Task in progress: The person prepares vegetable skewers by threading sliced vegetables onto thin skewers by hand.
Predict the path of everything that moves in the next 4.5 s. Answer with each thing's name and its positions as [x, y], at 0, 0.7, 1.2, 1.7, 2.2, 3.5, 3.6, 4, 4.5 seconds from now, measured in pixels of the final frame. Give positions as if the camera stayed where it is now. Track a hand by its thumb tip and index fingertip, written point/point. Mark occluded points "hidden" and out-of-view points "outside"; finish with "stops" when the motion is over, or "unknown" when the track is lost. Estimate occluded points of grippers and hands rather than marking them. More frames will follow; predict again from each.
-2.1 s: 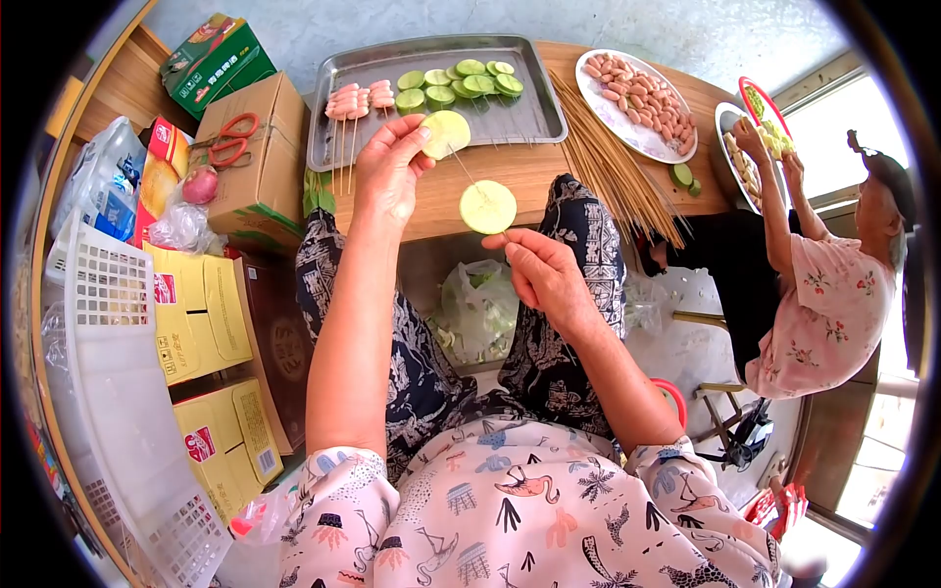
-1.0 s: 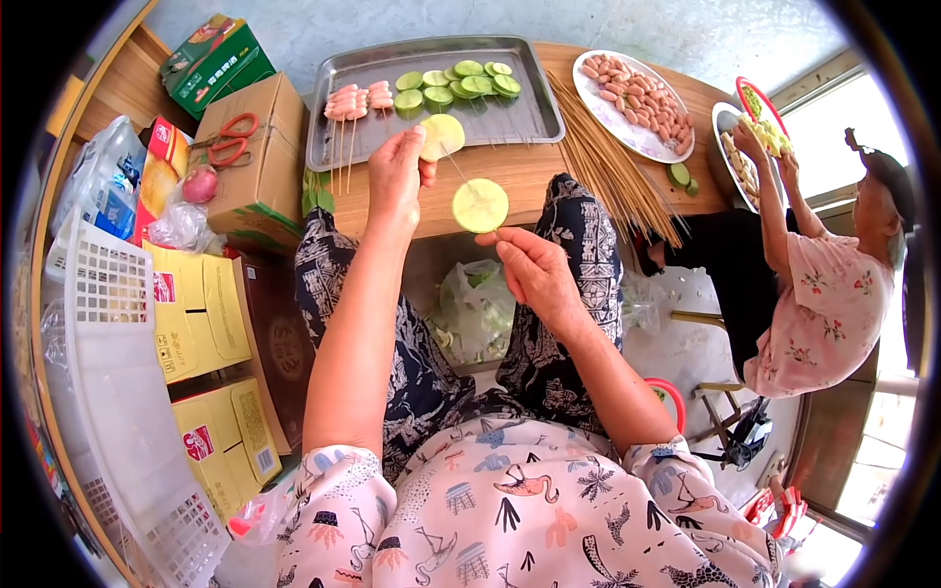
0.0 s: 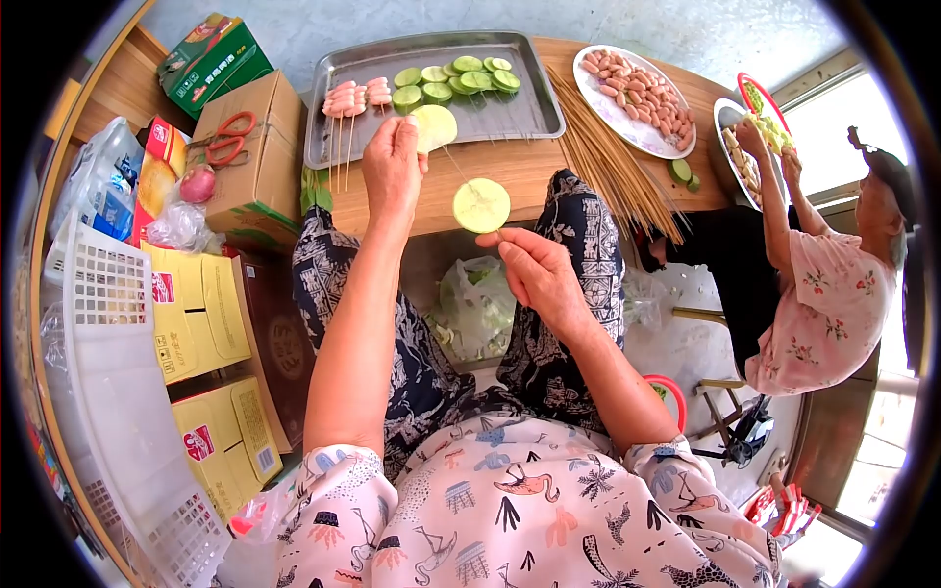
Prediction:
pale green zucchini slice: [432, 128] [425, 124] [433, 125] [450, 134] [432, 133] [432, 127] [433, 126] [435, 131] [440, 132]
left hand: [410, 117]/[423, 135] [404, 114]/[416, 131] [413, 116]/[423, 130] [429, 122]/[431, 140] [408, 122]/[419, 139] [409, 118]/[420, 134] [408, 118]/[421, 136] [411, 121]/[425, 137] [415, 122]/[429, 138]

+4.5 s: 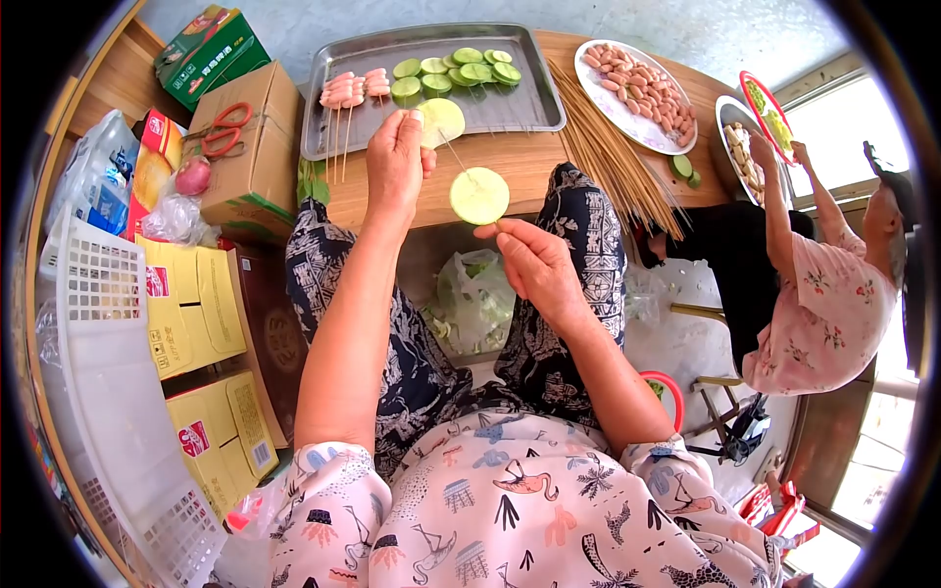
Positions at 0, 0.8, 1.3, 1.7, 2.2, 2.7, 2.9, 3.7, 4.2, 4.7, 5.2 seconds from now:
pale green zucchini slice: [440, 122] [447, 128] [454, 128] [439, 139] [448, 143] [447, 137] [436, 133] [401, 115] [483, 69] [497, 66] [498, 56]
pale green zucchini slice: [479, 196] [481, 194] [482, 178] [468, 186] [474, 182] [468, 175] [456, 169] [428, 143] [495, 81] [505, 73] [503, 68]
thin bamboo skewer: [491, 218] [493, 216] [496, 208] [486, 215] [488, 212] [485, 208] [483, 215] [474, 207] [533, 130] [538, 126] [519, 113]
left hand: [414, 112]/[428, 128] [429, 119]/[438, 137] [412, 108]/[480, 104] [409, 116]/[471, 110] [422, 118]/[476, 121] [405, 117]/[478, 109] [406, 110]/[463, 101] [423, 110]/[426, 91] [388, 109]/[401, 102] [402, 96]/[423, 92] [412, 110]/[428, 100]
right hand: [502, 235]/[480, 236] [502, 232]/[482, 232] [505, 220]/[480, 222] [494, 227]/[467, 226] [495, 223]/[477, 217] [490, 217]/[472, 214] [486, 228]/[470, 226] [492, 231]/[486, 219] [528, 121]/[522, 130] [509, 93]/[512, 97] [550, 148]/[544, 160]

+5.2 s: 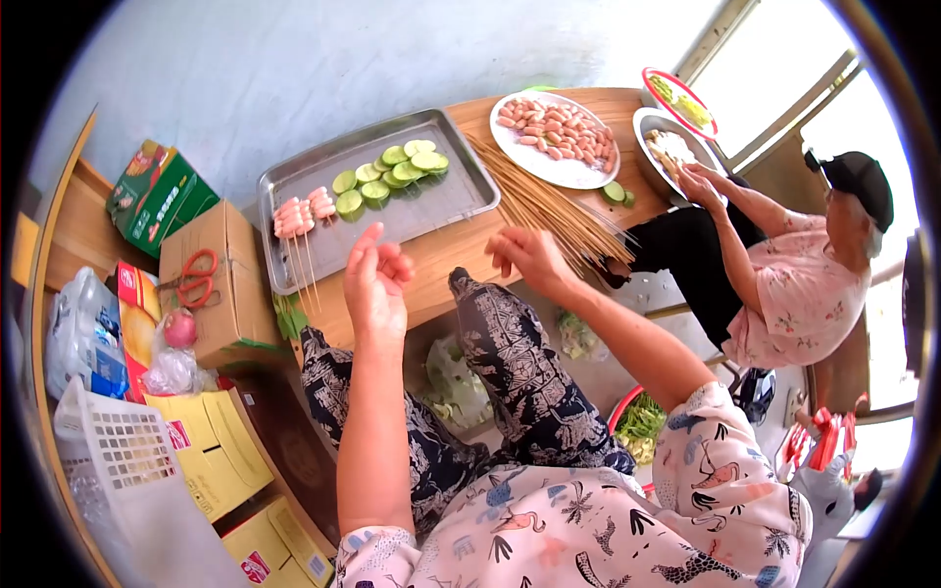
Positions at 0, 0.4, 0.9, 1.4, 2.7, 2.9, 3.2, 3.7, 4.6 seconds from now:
left hand: [368, 243]/[378, 228] [330, 253]/[378, 275] outside outside [434, 204]/[456, 228] [442, 205]/[463, 229] [462, 209]/[474, 233] [471, 216]/[477, 237] [478, 229]/[482, 239]
right hand: [494, 240]/[491, 250] [491, 323]/[487, 313] [477, 336]/[473, 328] [498, 323]/[494, 316] [551, 165]/[554, 158] [540, 144]/[543, 137] [536, 138]/[534, 133] [526, 144]/[538, 132] [542, 166]/[533, 156]

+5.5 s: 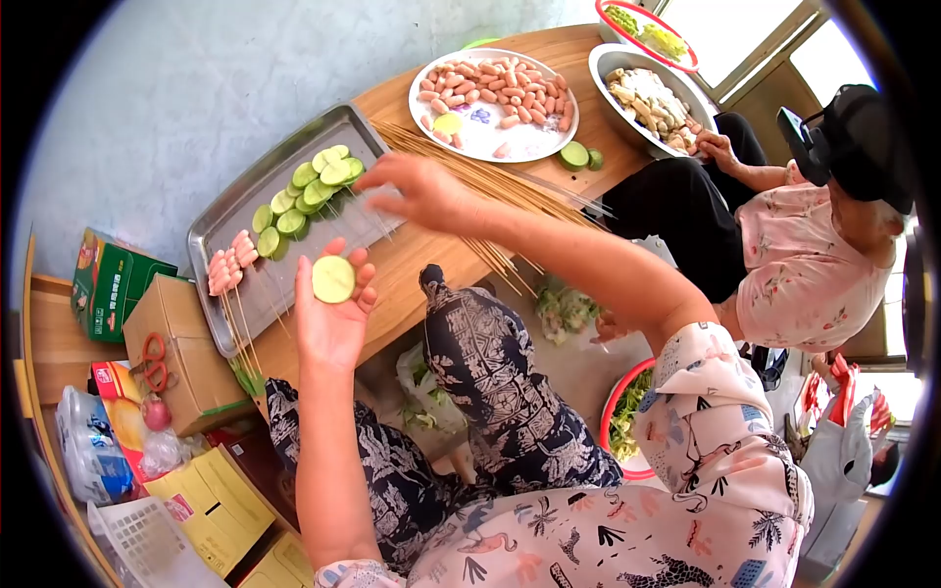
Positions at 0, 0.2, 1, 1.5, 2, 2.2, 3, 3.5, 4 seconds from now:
pale green zucchini slice: [332, 279] [324, 281] [323, 289] [348, 292] [321, 306] [310, 313] [310, 329] [324, 343] [332, 350]
pale green zucchini slice: [447, 125] [442, 125] [450, 119] [361, 204] [316, 257] [304, 266] [305, 287] [328, 307] [342, 324]
thin bamboo skewer: hidden hidden hidden hidden hidden hidden hidden [508, 248] [585, 338]
left hand: [299, 260]/[339, 243] [299, 262]/[328, 246] [296, 262]/[320, 262] [316, 246]/[350, 231] [310, 268]/[319, 259] [300, 276]/[307, 268] [300, 293]/[305, 286] [322, 307]/[325, 309] [340, 323]/[340, 325]
right hand: [377, 204]/[366, 187] [442, 130]/[439, 128] [454, 112]/[462, 109] [382, 181]/[383, 187] [467, 207]/[467, 211] [510, 234]/[513, 232] [509, 233]/[513, 230] [510, 254]/[513, 260] [590, 342]/[573, 342]

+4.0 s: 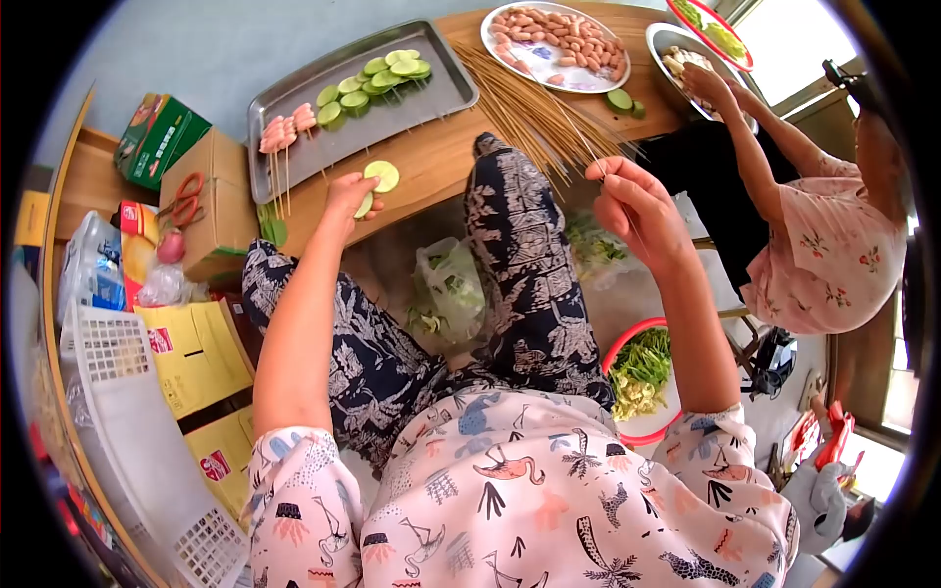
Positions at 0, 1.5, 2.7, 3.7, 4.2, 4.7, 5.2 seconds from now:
pale green zucchini slice: [363, 203] [301, 148] [284, 158] [299, 156] [308, 155] stops
thin bamboo skewer: [603, 172] [446, 289] [412, 279] [390, 258] [389, 251] stops
left hand: [378, 178]/[378, 183] [279, 153]/[296, 121] [248, 164]/[284, 129] [262, 158]/[301, 126] [271, 156]/[315, 127] stops
right hand: [607, 176]/[591, 175] [460, 302]/[441, 301] [425, 291]/[407, 292] [395, 265]/[382, 257] [381, 244]/[368, 228] stops

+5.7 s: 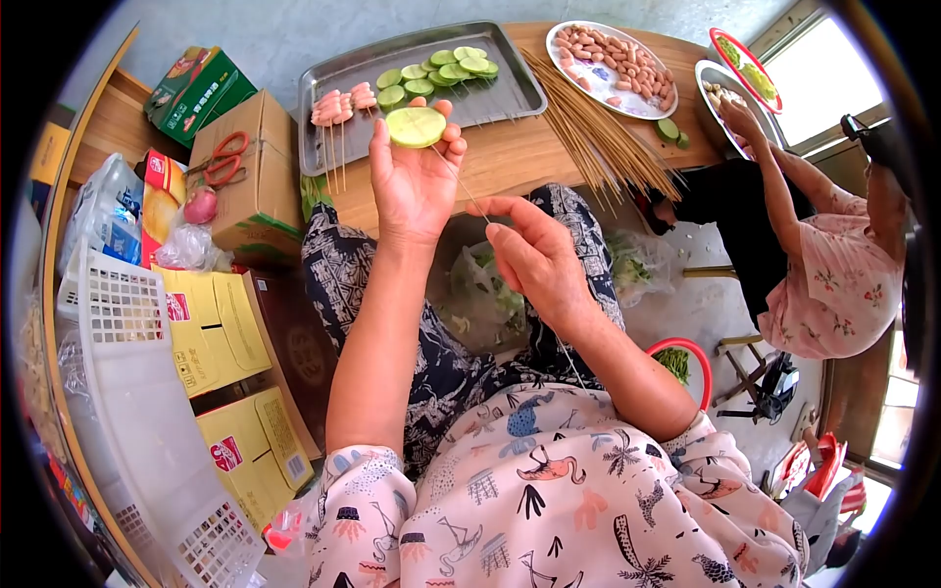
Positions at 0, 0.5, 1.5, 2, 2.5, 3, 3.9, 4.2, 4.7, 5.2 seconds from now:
pale green zucchini slice: [415, 126] [416, 127] [417, 124] [411, 142] [430, 154] [414, 158] [417, 158] [435, 161] [434, 158] [471, 167]
thin bamboo skewer: [497, 238] [497, 236] [490, 234] [487, 239] [490, 240] [481, 242] [479, 239] [483, 240] [491, 239] [514, 247]
left hand: [376, 120]/[421, 101] [379, 121]/[424, 102] [378, 119]/[426, 99] [356, 128]/[433, 108] [393, 140]/[453, 126] [380, 147]/[436, 130] [402, 146]/[435, 135] [414, 151]/[451, 138] [393, 146]/[457, 126] [441, 152]/[491, 143]
right hand: [493, 231]/[476, 215] [492, 229]/[476, 214] [485, 223]/[466, 209] [484, 238]/[467, 222] [481, 231]/[467, 215] [476, 237]/[460, 218] [475, 227]/[459, 208] [468, 208]/[458, 191] [477, 217]/[468, 204] [491, 204]/[482, 207]

